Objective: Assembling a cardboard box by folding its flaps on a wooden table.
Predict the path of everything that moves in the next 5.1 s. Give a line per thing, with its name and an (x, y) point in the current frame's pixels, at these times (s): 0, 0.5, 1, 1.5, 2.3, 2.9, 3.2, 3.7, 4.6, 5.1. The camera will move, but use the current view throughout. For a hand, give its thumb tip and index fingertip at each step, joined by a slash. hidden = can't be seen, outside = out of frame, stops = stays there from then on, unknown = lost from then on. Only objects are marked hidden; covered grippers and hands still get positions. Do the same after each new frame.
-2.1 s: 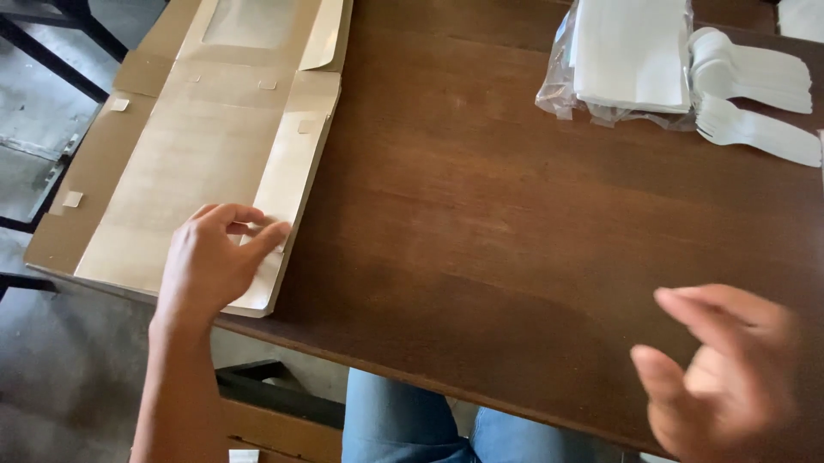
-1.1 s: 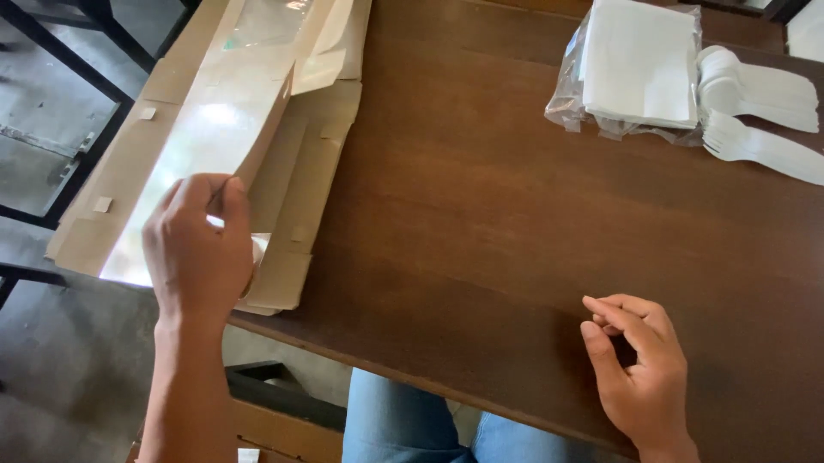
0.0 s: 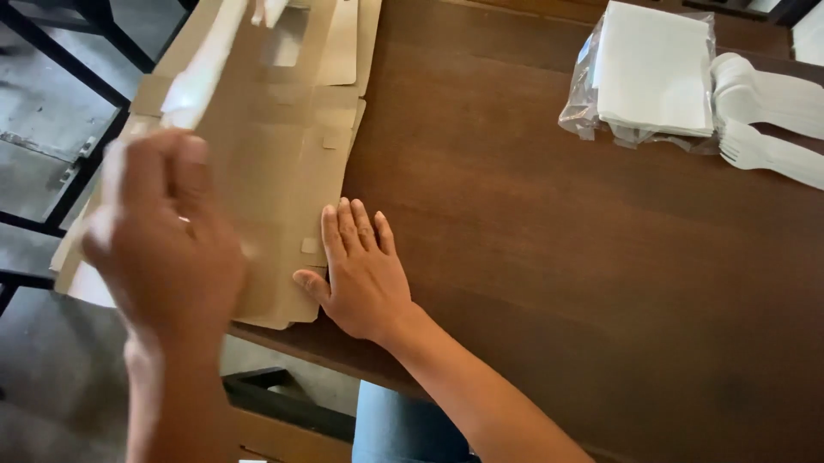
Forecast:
flat brown cardboard box with window: (219, 129) (360, 197) (488, 263) (494, 272) (499, 274) (497, 262) stops
stack of white plastic spoons: (765, 95) (765, 95) (765, 95) (765, 95) (765, 95) (765, 95) (765, 95) (816, 85) outside outside
stack of white plastic forks: (770, 153) (770, 153) (770, 153) (770, 153) (770, 153) (770, 153) (770, 153) (770, 153) (817, 160) (816, 166)
left hand: (189, 144)/(196, 151) (490, 300)/(481, 297) (355, 294)/(335, 253) (322, 269)/(290, 225) (419, 304)/(397, 250) stops
right hand: (300, 272)/(328, 209) (495, 217)/(467, 205) (640, 288)/(650, 239) (660, 308)/(664, 258) (650, 204)/(657, 160) (675, 22)/(673, 30) (718, 46)/(728, 18) (727, 57)/(728, 51) (698, 135)/(718, 102) (716, 144)/(728, 116)

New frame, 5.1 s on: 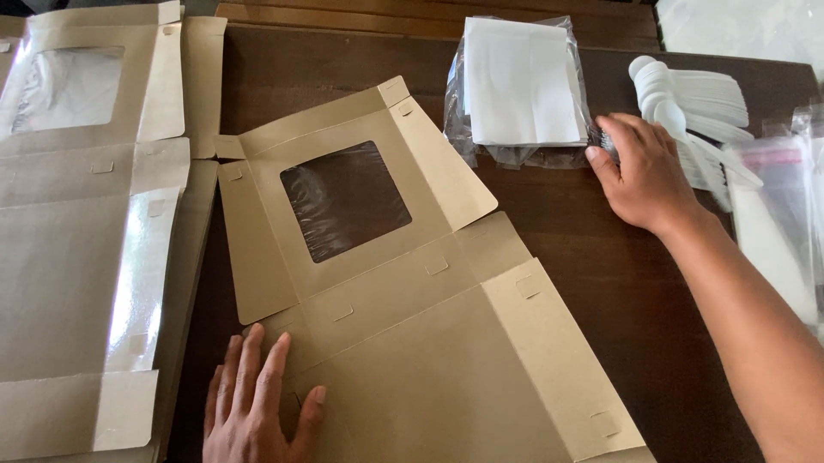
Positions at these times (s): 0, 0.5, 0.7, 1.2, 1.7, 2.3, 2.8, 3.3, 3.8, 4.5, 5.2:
stack of white plastic spoons: (685, 100) (685, 100) (685, 100) (685, 100) (685, 100) (683, 102) (677, 97) (673, 93) (674, 94) (677, 95) (701, 94)
stack of white plastic forks: (682, 165) (685, 169) (680, 173) (685, 211) (690, 220) stops
right hand: (594, 151)/(600, 120) (599, 164)/(600, 136) (605, 184)/(606, 156) (628, 253)/(636, 236) (645, 264)/(647, 248) (696, 164)/(715, 149) (701, 141)/(708, 126) (687, 132)/(694, 115) (684, 134)/(689, 74) (687, 135)/(677, 66) (734, 135)/(753, 61)

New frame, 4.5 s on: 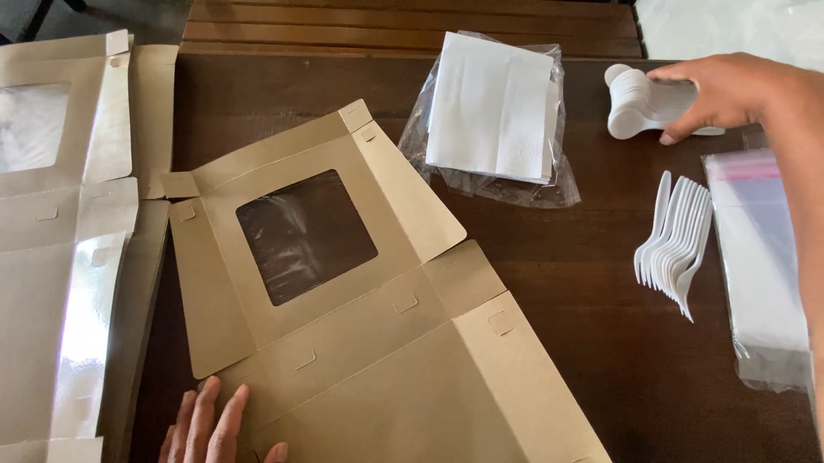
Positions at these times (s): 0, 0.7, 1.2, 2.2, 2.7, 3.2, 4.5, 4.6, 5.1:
flat brown cardboard box with window: (371, 358) (371, 358) (371, 358) (371, 358) (371, 358) (381, 352) (364, 379) stops
white napkins in plastic wrapper: (491, 113) (491, 113) (491, 113) (509, 112) (562, 120) stops
stack of white plastic spoons: (654, 103) (675, 103) stops
stack of white plastic forks: (673, 240) (673, 240) (683, 211) (687, 229) stops
left hand: (283, 442)/(243, 391) (279, 435)/(240, 389) (283, 436)/(243, 387) (282, 441)/(239, 387) (280, 441)/(240, 385) (287, 423)/(253, 364) outside outside (176, 446)/(172, 436)
right hand: (666, 145)/(653, 73) (712, 148)/(728, 70) (637, 279)/(632, 229) (419, 146)/(420, 110) (485, 168)/(478, 121) (438, 335)/(424, 262) (436, 313)/(441, 246) stops

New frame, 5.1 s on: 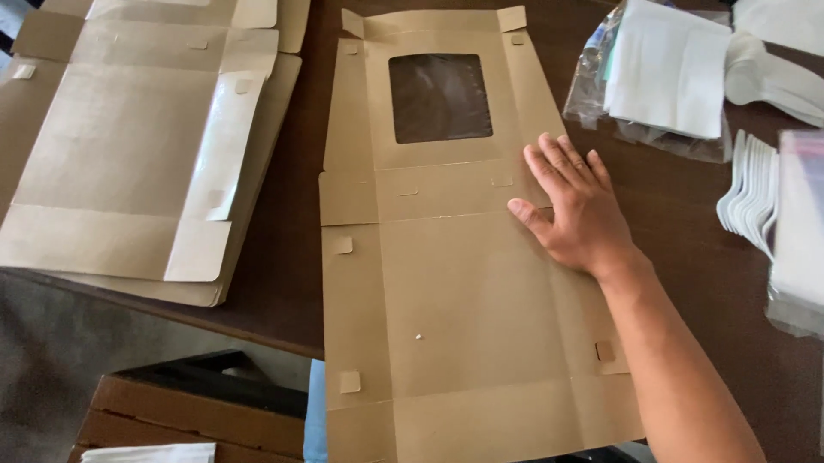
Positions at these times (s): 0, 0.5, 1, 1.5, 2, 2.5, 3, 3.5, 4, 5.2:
flat brown cardboard box with window: (461, 225) (461, 225) (461, 225) (443, 176) (445, 177) (446, 163) (446, 163) (446, 163) (446, 177) (444, 183)
right hand: (513, 206)/(528, 151) (511, 204)/(527, 149) (510, 191)/(525, 139) (481, 168)/(491, 122) (464, 201)/(478, 153) (467, 204)/(482, 139) (468, 204)/(485, 142) (469, 203)/(485, 142) (478, 194)/(489, 141) (440, 330)/(416, 295)

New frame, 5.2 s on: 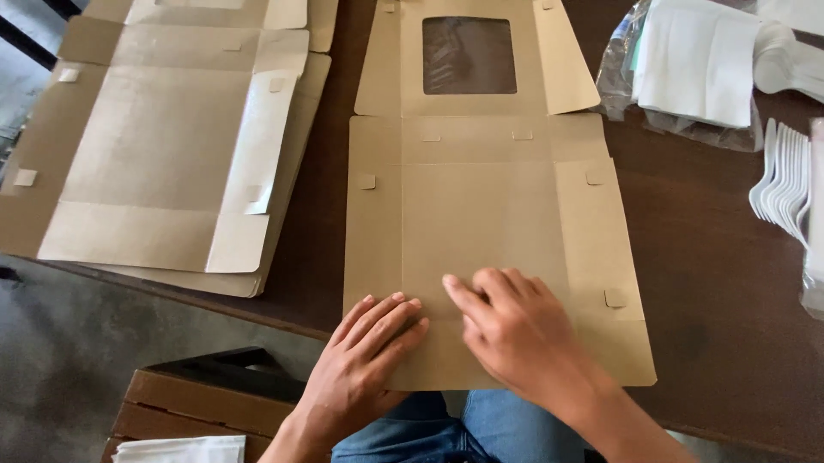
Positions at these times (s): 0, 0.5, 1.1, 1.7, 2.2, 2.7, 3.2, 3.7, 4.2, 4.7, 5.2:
flat brown cardboard box with window: (479, 174) (476, 173) (483, 170) (481, 144) (464, 143) (461, 140) (459, 140) (463, 138) (474, 137) stops
white napkins in plastic wrapper: (689, 64) (689, 64) (689, 64) (689, 64) (689, 64) (688, 57) (711, 60) (710, 73) stops
left hand: (416, 366)/(426, 328) (409, 377)/(426, 328) (411, 365)/(419, 336) (400, 280)/(394, 281) (383, 283)/(376, 278) (380, 287)/(371, 284) (381, 287)/(372, 286) (384, 283)/(375, 281) (383, 266)/(373, 246) (384, 262)/(374, 237) (430, 330)/(465, 276)
right hand: (475, 318)/(451, 284) (693, 455)/outside (617, 393)/(639, 344) (600, 294)/(604, 265) (606, 268)/(589, 260) (589, 74)/(568, 59) (607, 100)/(606, 74) (680, 190)/(618, 187) (605, 262)/(612, 230) (590, 260)/(595, 224) (585, 259)/(581, 234)

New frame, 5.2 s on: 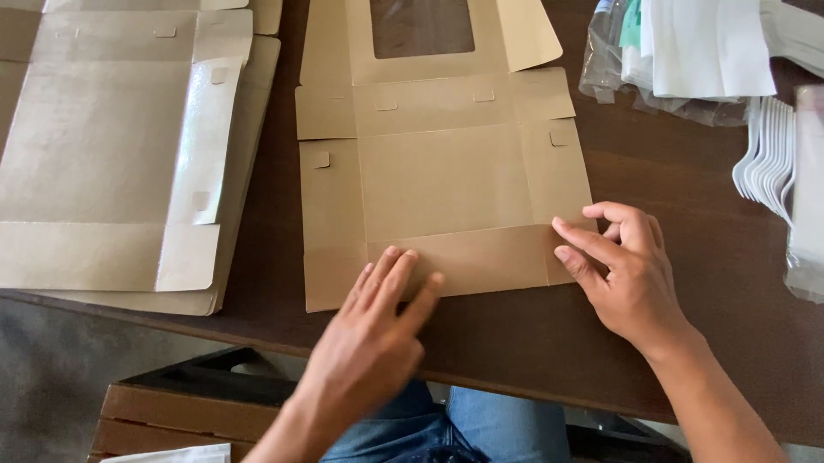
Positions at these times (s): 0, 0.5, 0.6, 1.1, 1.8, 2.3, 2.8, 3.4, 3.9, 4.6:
left hand: (403, 336)/(437, 278) (480, 352)/(486, 278) (482, 352)/(498, 282) (497, 354)/(505, 279) (449, 345)/(434, 283) (407, 338)/(387, 276) (403, 337)/(388, 277) (403, 339)/(381, 277) (403, 336)/(381, 278) (562, 335)/(565, 278)
right hand: (564, 251)/(559, 225) (565, 250)/(559, 231) (567, 251)/(558, 235) (520, 310)/(518, 274) (541, 308)/(532, 279) (534, 310)/(530, 278) (424, 326)/(425, 289) (432, 333)/(433, 290) (570, 309)/(564, 279) (598, 309)/(585, 276)

